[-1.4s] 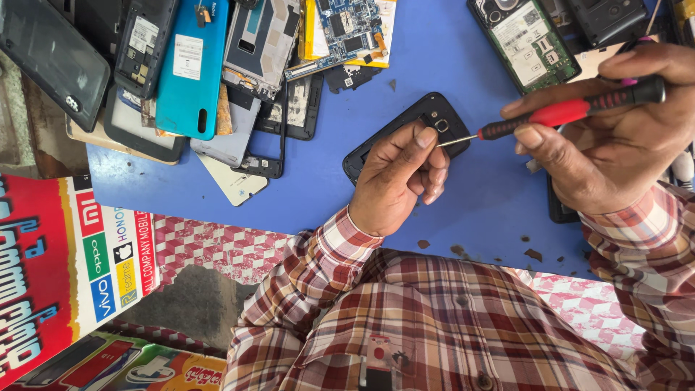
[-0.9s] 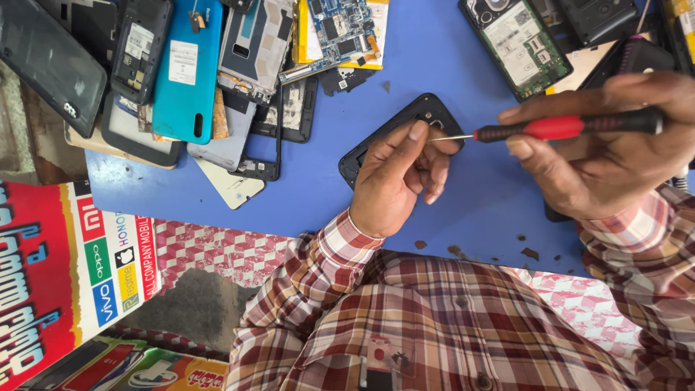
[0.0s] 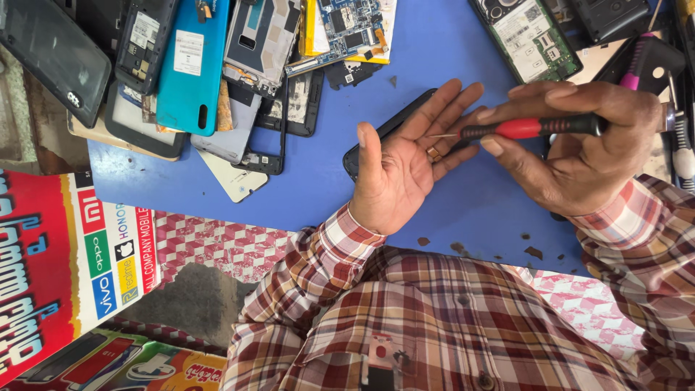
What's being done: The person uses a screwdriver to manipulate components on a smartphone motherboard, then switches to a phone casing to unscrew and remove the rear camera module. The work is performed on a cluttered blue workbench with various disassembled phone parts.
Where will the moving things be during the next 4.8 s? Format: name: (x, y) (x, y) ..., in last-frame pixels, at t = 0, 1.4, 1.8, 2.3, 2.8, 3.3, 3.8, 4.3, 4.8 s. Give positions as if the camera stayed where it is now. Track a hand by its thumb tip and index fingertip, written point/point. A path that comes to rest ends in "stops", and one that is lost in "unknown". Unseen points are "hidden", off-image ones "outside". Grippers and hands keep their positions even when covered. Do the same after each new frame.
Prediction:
red and black screwdriver: (518, 128) (580, 99) (581, 98) (581, 100) (584, 99) (575, 120) (572, 111) (550, 94) (538, 97)
black smartphone without back cover: (400, 130) (400, 130) (400, 130) (400, 130) (400, 130) (400, 130) (400, 130) (415, 140) (414, 141)
left hand: (355, 123)/(452, 89) (439, 155)/(445, 138) (438, 155)/(444, 136) (440, 157)/(446, 137) (443, 157)/(444, 142) (441, 153)/(443, 142) (447, 151)/(443, 128) (439, 166)/(422, 112) (441, 171)/(423, 115)
right hand: (492, 133)/(565, 96) (558, 113)/(558, 98) (552, 115)/(549, 108) (555, 112)/(553, 99) (557, 114)/(553, 103) (533, 129)/(550, 110) (537, 116)/(556, 101) (527, 109)/(595, 28) (522, 110)/(583, 40)

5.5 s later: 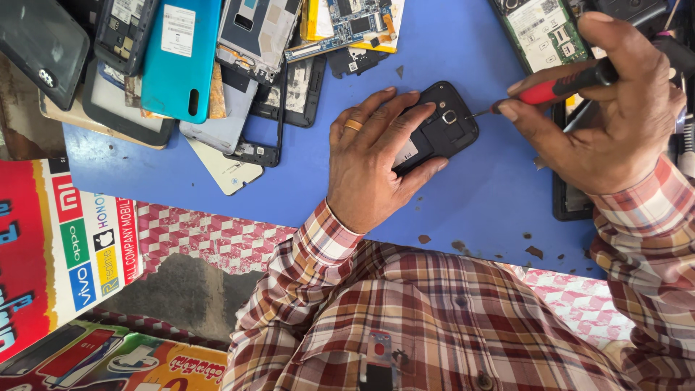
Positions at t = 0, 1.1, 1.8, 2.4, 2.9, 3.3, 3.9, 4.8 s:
red and black screwdriver: (542, 92) (520, 94) (510, 101) (510, 98) (512, 107) (502, 107) outside (596, 31)
black smartphone without back cover: (419, 133) (421, 132) (420, 135) (422, 134) (426, 134) (424, 135) (476, 97) (506, 99)
left hand: (444, 164)/(429, 106) (444, 163)/(429, 107) (443, 165)/(429, 107) (445, 165)/(427, 105) (448, 168)/(429, 105) (448, 176)/(431, 103) (518, 127)/outside (543, 87)/outside
right hand: (521, 109)/(588, 39) (493, 107)/(551, 46) (478, 116)/(548, 64) (483, 124)/(531, 59) (486, 120)/(529, 70) (476, 119)/(503, 90) (588, 59)/(637, 13) (542, 100)/(558, 80)

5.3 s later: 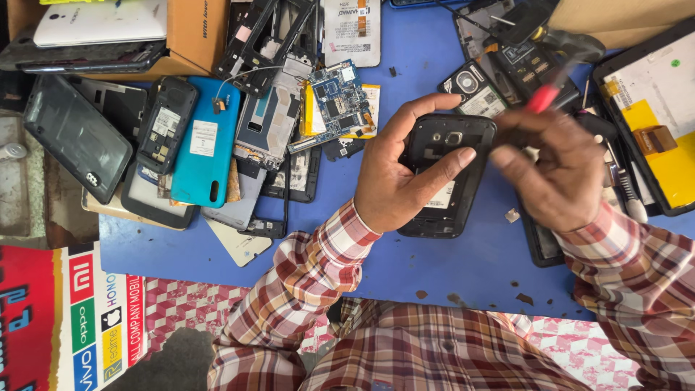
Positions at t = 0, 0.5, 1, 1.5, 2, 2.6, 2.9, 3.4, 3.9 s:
red and black screwdriver: (542, 100) (618, 140) (590, 155) (584, 156) (586, 158) (590, 161) (585, 161) stops
left hand: (469, 157)/(456, 107) (473, 168)/(466, 114) (473, 172)/(469, 114) stops
right hand: (508, 151)/(509, 122) (559, 147)/(577, 119) (529, 168)/(541, 135) (524, 148)/(646, 122) (524, 176)/(534, 164) (524, 193)/(534, 191) (518, 182)/(534, 188) (509, 188)/(523, 193) (506, 181)/(525, 192)

